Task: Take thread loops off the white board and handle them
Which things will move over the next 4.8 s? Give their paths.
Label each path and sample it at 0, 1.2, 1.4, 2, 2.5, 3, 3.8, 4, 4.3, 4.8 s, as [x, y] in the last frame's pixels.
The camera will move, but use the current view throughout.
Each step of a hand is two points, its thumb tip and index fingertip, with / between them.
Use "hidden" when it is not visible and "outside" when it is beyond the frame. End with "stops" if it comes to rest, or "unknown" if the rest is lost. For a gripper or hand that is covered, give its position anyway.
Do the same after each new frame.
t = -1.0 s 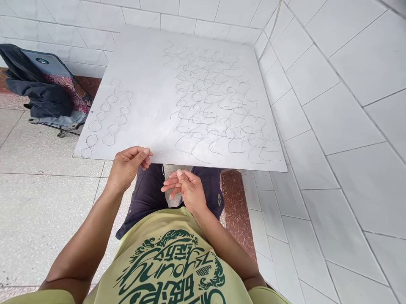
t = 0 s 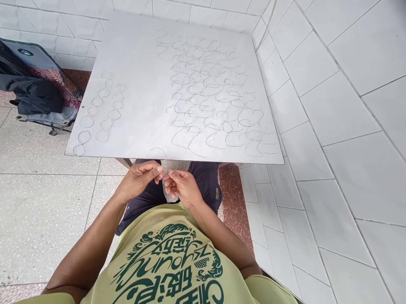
thin wire-like thread loop: [160, 163] [158, 164] [157, 165] [148, 146] [149, 118] [153, 65] [161, 62] stops
thin wire-like thread loop: [107, 79] [107, 79] [107, 79] [107, 79] [107, 79] [107, 79] [107, 79] [107, 79] [107, 79] [94, 65]
left hand: [163, 170]/[162, 179] [159, 169]/[159, 178] [156, 164]/[158, 172] [146, 151]/[150, 156] [144, 129]/[147, 137] [146, 67]/[147, 70] [125, 53]/[122, 58] [97, 59]/[94, 62] unknown
right hand: [168, 170]/[165, 180] [172, 163]/[171, 175] [175, 162]/[170, 174] [181, 163]/[172, 175] [174, 162]/[164, 174] [199, 171]/[193, 179] [194, 175]/[189, 182] [193, 175]/[188, 183] [189, 177]/[186, 185] [187, 177]/[185, 186]

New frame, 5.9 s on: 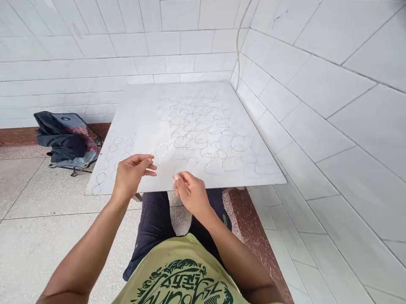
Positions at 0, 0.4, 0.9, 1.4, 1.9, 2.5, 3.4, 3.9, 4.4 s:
thin wire-like thread loop: [160, 161] [175, 186] [176, 187] [171, 184] [161, 183] [161, 192] stops
left hand: [151, 159]/[153, 160] [171, 186]/[170, 183] [172, 185]/[172, 191] [165, 192]/[169, 195] [158, 190]/[159, 190] [161, 199]/[163, 198] [153, 189]/[161, 179] [152, 183]/[152, 190] [147, 181]/[159, 181]
right hand: [175, 177]/[173, 185] [177, 180]/[179, 192] [182, 180]/[180, 190] [178, 181]/[175, 190] [174, 185]/[169, 191] [174, 193]/[170, 202] [180, 193]/[173, 202] [184, 192]/[177, 202] [179, 194]/[172, 203]

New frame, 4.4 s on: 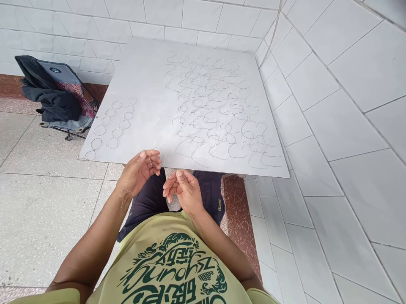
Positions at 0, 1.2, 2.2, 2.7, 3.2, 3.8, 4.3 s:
thin wire-like thread loop: [163, 163] [165, 91] [167, 94] stops
thin wire-like thread loop: [131, 105] [131, 105] [127, 104] [134, 92] [166, 137] [163, 157] [167, 165]
left hand: [145, 152]/[159, 154] [160, 94]/[161, 97] [132, 101]/[124, 96] [137, 87]/[131, 87] [165, 123]/[161, 125] [165, 142]/[169, 145] [167, 160]/[166, 165]
right hand: [180, 171]/[170, 179] [176, 173]/[169, 181] [173, 180]/[169, 188] [172, 178]/[169, 187] [177, 148]/[166, 153] [170, 161]/[171, 167] [177, 162]/[178, 160]

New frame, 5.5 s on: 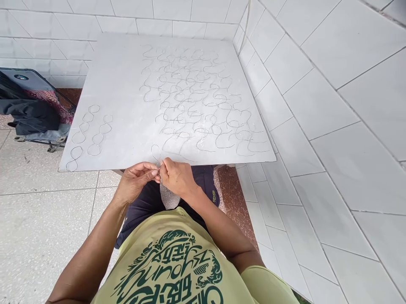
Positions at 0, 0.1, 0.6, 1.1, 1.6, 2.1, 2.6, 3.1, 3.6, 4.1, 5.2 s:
thin wire-like thread loop: [157, 161] [156, 161] [157, 164] [155, 167] [154, 168] [152, 167] [156, 166] [154, 168] [154, 168] [150, 170] [154, 181]
left hand: [158, 173]/[159, 171] [157, 173]/[158, 172] [160, 175]/[158, 173] [160, 173]/[156, 175] [160, 173]/[155, 175] [157, 172]/[153, 172] [161, 171]/[154, 170] [161, 174]/[156, 172] [149, 165]/[146, 155] [141, 165]/[142, 157] [154, 174]/[152, 180]
right hand: [162, 165]/[164, 170] [164, 163]/[166, 170] [161, 165]/[165, 171] [157, 165]/[166, 174] [173, 154]/[161, 170] [170, 154]/[163, 173] [178, 158]/[164, 169] [169, 165]/[163, 174] [166, 169]/[160, 179] [169, 170]/[163, 181] [160, 184]/[159, 187]

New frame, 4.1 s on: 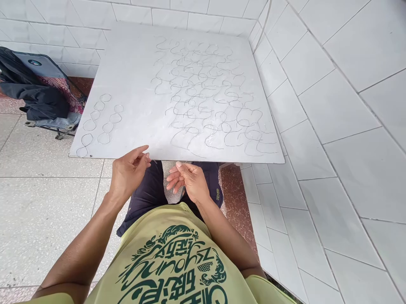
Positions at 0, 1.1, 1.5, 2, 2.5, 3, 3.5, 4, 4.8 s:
thin wire-like thread loop: [159, 160] [162, 171] [163, 172] [162, 173] [161, 169] [162, 166] [161, 166] [157, 159] [160, 161]
left hand: [150, 155]/[150, 148] [163, 164]/[160, 171] [163, 165]/[161, 173] [157, 168]/[158, 172] [151, 158]/[161, 160] [155, 152]/[161, 162] [156, 148]/[162, 158] [162, 163]/[164, 165] [160, 167]/[163, 167]
right hand: [177, 162]/[170, 172] [168, 175]/[167, 178] [167, 175]/[168, 184] [168, 177]/[169, 187] [172, 172]/[170, 180] [174, 171]/[167, 178] [170, 171]/[165, 178] [171, 165]/[165, 172] [173, 162]/[171, 176]

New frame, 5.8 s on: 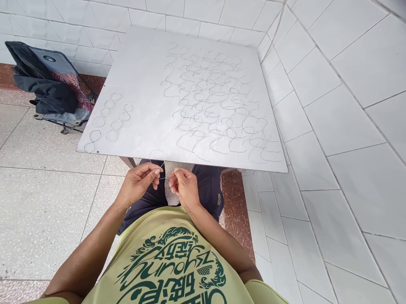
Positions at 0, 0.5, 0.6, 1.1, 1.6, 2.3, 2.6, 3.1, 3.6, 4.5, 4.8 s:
thin wire-like thread loop: [162, 166] [155, 146] [152, 135] [161, 97] [163, 97] [165, 103] stops
thin wire-like thread loop: [113, 100] [113, 100] [113, 100] [113, 100] [113, 100] [113, 100] [106, 88] [132, 110] [162, 151] [167, 154] [166, 155]
left hand: [161, 171]/[162, 173] [152, 151]/[154, 153] [149, 139]/[153, 141] [153, 99]/[154, 107] [155, 97]/[154, 102] [113, 96]/[106, 94] [105, 86]/[105, 89] [143, 103]/[141, 108] [168, 139]/[169, 144] [167, 157]/[168, 161] [163, 160]/[165, 163]
right hand: [174, 167]/[171, 178] [190, 175]/[183, 185] [194, 177]/[188, 186] [202, 177]/[197, 184] [198, 179]/[194, 186] [196, 182]/[193, 189] [195, 182]/[193, 190] [180, 163]/[172, 170] [167, 152]/[167, 160] [175, 148]/[172, 158] [171, 151]/[173, 166]

